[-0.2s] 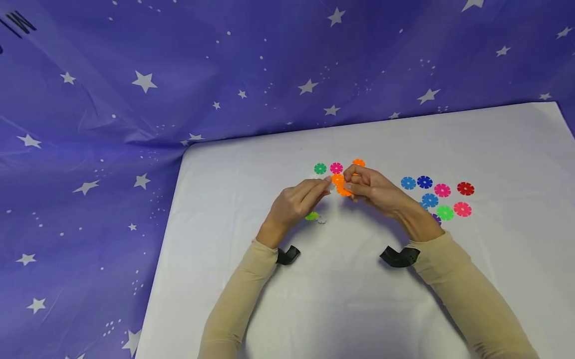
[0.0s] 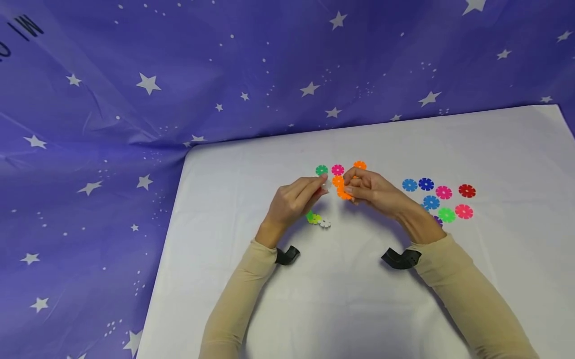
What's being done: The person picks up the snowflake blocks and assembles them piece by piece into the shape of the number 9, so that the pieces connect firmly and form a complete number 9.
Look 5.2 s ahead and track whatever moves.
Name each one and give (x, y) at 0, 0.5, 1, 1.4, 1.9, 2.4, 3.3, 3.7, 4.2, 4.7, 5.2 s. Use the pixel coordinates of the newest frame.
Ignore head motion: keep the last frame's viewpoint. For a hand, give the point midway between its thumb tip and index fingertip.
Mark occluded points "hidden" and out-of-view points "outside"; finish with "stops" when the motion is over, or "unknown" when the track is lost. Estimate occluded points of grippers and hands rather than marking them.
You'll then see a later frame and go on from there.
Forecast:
orange snowflake block: (345, 192) (345, 178) (339, 182) (338, 181) (338, 182) (336, 182) (340, 187) (341, 189) (338, 188) (341, 189) (343, 190)

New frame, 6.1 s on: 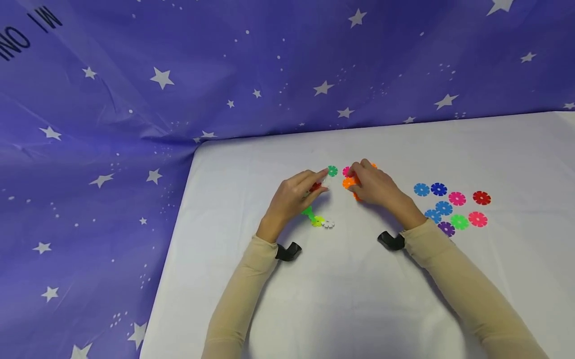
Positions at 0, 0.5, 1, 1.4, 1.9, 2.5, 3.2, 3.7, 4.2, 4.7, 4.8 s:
multicolored snowflake block chain: (307, 210) (309, 212) (311, 213) (313, 214) (318, 217) (318, 211) (318, 212) (317, 212) (317, 214) stops
orange snowflake block: (357, 197) hidden hidden hidden hidden (362, 193) (354, 183) (350, 186) (348, 186) (350, 183) (353, 180)
orange snowflake block: (349, 183) (348, 186) (345, 184) (343, 185) (347, 189) (340, 183) (335, 186) (334, 187) (334, 188) (337, 185) (340, 182)
left hand: (327, 183) (329, 184) (331, 186) (332, 186) (337, 187) (332, 181) (338, 189) (336, 189) (336, 191) (339, 188) (338, 186)

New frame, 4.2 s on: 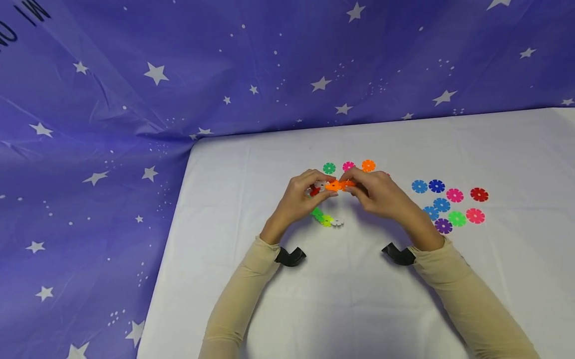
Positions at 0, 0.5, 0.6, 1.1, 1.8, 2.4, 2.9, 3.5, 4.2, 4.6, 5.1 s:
orange snowflake block: (346, 183) (348, 180) (351, 177) (347, 180) (347, 181) (342, 180) (335, 180) (336, 179) (336, 182) (332, 182) (327, 182)
orange snowflake block: (362, 176) (362, 176) (362, 176) (362, 176) (361, 178) (354, 189) (350, 185) (347, 182) (347, 183) (349, 186) (343, 180)
left hand: (334, 188) (337, 185) (336, 184) (331, 181) (330, 181) (341, 179) (337, 182) (336, 178) (337, 181) (341, 184) (333, 180)
right hand: (344, 188) (345, 183) (346, 182) (364, 173) (366, 181) (355, 190) (351, 182) (348, 181) (348, 183) (349, 185) (359, 175)

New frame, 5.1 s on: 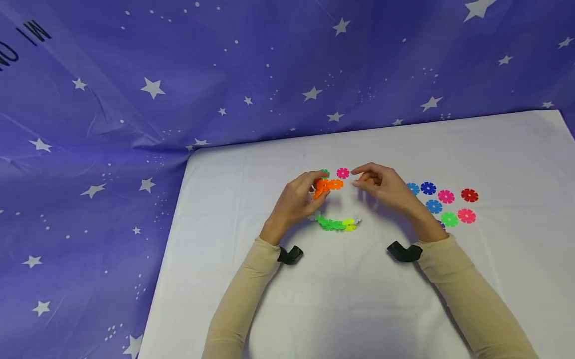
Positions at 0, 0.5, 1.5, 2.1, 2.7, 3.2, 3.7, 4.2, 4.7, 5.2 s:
multicolored snowflake block chain: (318, 218) (315, 218) (313, 217) (314, 214) (313, 214) (313, 215) (312, 215) (313, 216) (313, 217) (310, 228)
orange snowflake block: (336, 184) (332, 183) (336, 189) (336, 191) (334, 189) (332, 189) (329, 187) (329, 189) (327, 189) (328, 195)
orange snowflake block: (367, 179) (367, 179) (367, 179) (367, 179) (367, 179) (367, 179) (367, 179) (366, 179) (366, 185) (356, 194)
pink snowflake block: hidden (374, 188) (359, 188) (351, 190) (347, 188) (346, 187) (341, 187) (341, 188) (339, 187) (338, 195)
left hand: (327, 185) (328, 186) (335, 192) (336, 193) (335, 191) (335, 191) (332, 189) (334, 191) stops
right hand: (352, 179) (373, 189) (361, 188) (354, 190) (349, 192) (347, 192) (360, 182) (363, 184) (364, 186) (355, 196)

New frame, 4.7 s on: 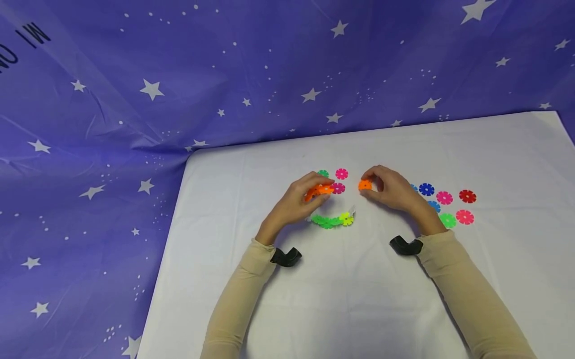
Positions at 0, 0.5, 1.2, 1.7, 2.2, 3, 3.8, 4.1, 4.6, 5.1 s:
multicolored snowflake block chain: (312, 217) (309, 229) (309, 231) (309, 232) (310, 232) (316, 237) (306, 233) (302, 233) stops
orange snowflake block: (314, 191) (317, 195) (318, 199) (318, 200) (317, 200) hidden hidden (301, 219) (298, 213) (304, 213)
orange snowflake block: (325, 189) (327, 196) (327, 198) (327, 199) (327, 199) (325, 199) (313, 202) hidden hidden hidden
orange snowflake block: (365, 185) (354, 195) (352, 197) (352, 198) (350, 195) (348, 197) (332, 197) (324, 196) (318, 193) (327, 196)
pink snowflake block: (338, 187) (337, 196) (337, 199) (337, 199) (336, 196) (336, 195) (322, 198) (313, 197) (308, 193) (316, 197)
pink snowflake block: (341, 174) (341, 174) (341, 174) (341, 174) (341, 174) (341, 174) (341, 174) (341, 173) (341, 181) (340, 194)
left hand: (332, 191) (332, 194) (335, 201) (335, 200) (334, 199) (335, 196) (327, 198) (319, 201) (316, 196) (325, 195)
right hand: (363, 187) (353, 196) (349, 199) (349, 202) (349, 202) (348, 204) (344, 185) (342, 175) (344, 185) (341, 195)

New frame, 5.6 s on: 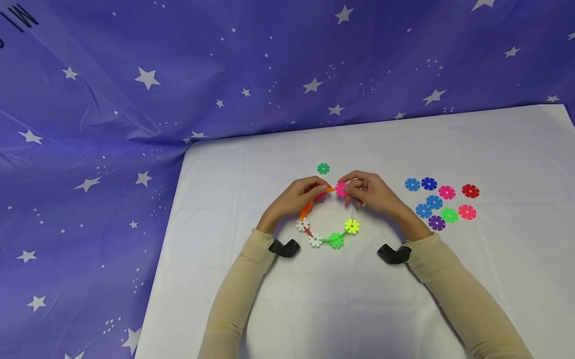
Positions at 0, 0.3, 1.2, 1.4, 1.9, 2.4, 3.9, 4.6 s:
multicolored snowflake block chain: (303, 226) (305, 227) (307, 243) (306, 247) (304, 251) (304, 254) (303, 246) (301, 248)
orange snowflake block: (306, 207) (309, 208) (305, 223) (304, 226) (302, 231) (302, 233) (303, 226) (300, 229)
orange snowflake block: (303, 215) (305, 216) (306, 233) (305, 237) (302, 242) (302, 244) (302, 236) (300, 238)
orange snowflake block: (330, 189) (331, 190) (326, 205) (327, 209) hidden hidden (326, 209) (320, 210)
pink snowflake block: (320, 196) (320, 198) (317, 209) (316, 213) (314, 218) (313, 220) (317, 207) (312, 208)
pink snowflake block: (341, 188) (340, 189) (335, 204) (336, 209) (333, 214) (333, 216) (335, 209) (330, 210)
green snowflake block: (323, 169) (323, 169) (323, 169) (323, 169) (322, 169) (323, 169) (351, 204) (345, 210)
left hand: (326, 190) (329, 191) (325, 205) (324, 210) (322, 215) (321, 218) (329, 208) (328, 211)
right hand: (342, 185) (339, 186) (336, 175) (327, 171) (313, 174) (317, 174) (352, 201) (345, 212)

